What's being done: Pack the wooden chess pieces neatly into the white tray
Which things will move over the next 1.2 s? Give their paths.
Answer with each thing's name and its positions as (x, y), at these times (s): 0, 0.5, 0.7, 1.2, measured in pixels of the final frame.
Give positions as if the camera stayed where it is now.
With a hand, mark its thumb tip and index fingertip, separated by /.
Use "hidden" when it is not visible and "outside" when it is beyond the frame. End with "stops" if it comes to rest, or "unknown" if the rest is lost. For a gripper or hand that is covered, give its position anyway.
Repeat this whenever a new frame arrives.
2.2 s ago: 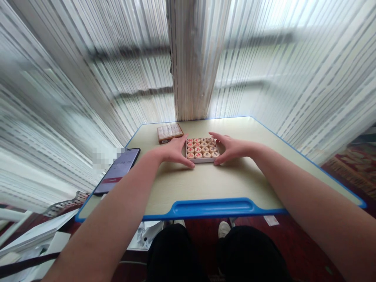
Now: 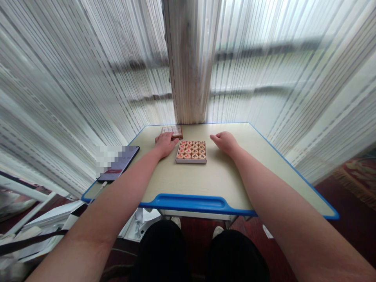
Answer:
right hand: (211, 136)/(218, 144) (209, 139)/(218, 145) (210, 139)/(219, 145) (206, 140)/(205, 141)

